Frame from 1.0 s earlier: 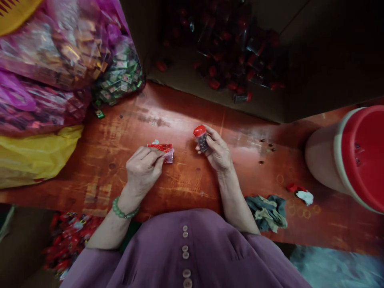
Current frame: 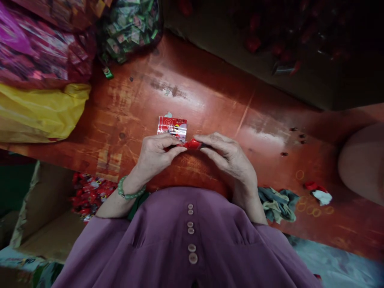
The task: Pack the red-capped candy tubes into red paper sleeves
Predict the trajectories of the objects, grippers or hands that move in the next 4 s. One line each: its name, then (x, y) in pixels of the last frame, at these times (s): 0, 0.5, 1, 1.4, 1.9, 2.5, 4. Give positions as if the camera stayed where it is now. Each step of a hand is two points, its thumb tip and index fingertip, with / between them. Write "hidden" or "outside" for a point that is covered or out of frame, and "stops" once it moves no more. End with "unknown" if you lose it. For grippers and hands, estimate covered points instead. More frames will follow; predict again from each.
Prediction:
red-capped candy tube: (200, 145) (207, 142) (201, 152) (198, 161) (192, 163) (183, 165) hidden
red paper sleeve: (181, 146) (182, 148) (181, 153) (178, 162) (173, 160) (163, 151) hidden
left hand: (186, 147)/(185, 147) (186, 152)/(184, 150) (188, 156)/(186, 155) (188, 164)/(190, 165) (180, 160)/(183, 152) (175, 160)/(175, 157) (104, 192)/(98, 175)
right hand: (202, 150)/(190, 137) (208, 147)/(198, 134) (198, 156)/(186, 148) (196, 163)/(184, 156) (191, 164)/(182, 157) (187, 168)/(180, 152) (181, 140)/(176, 133)

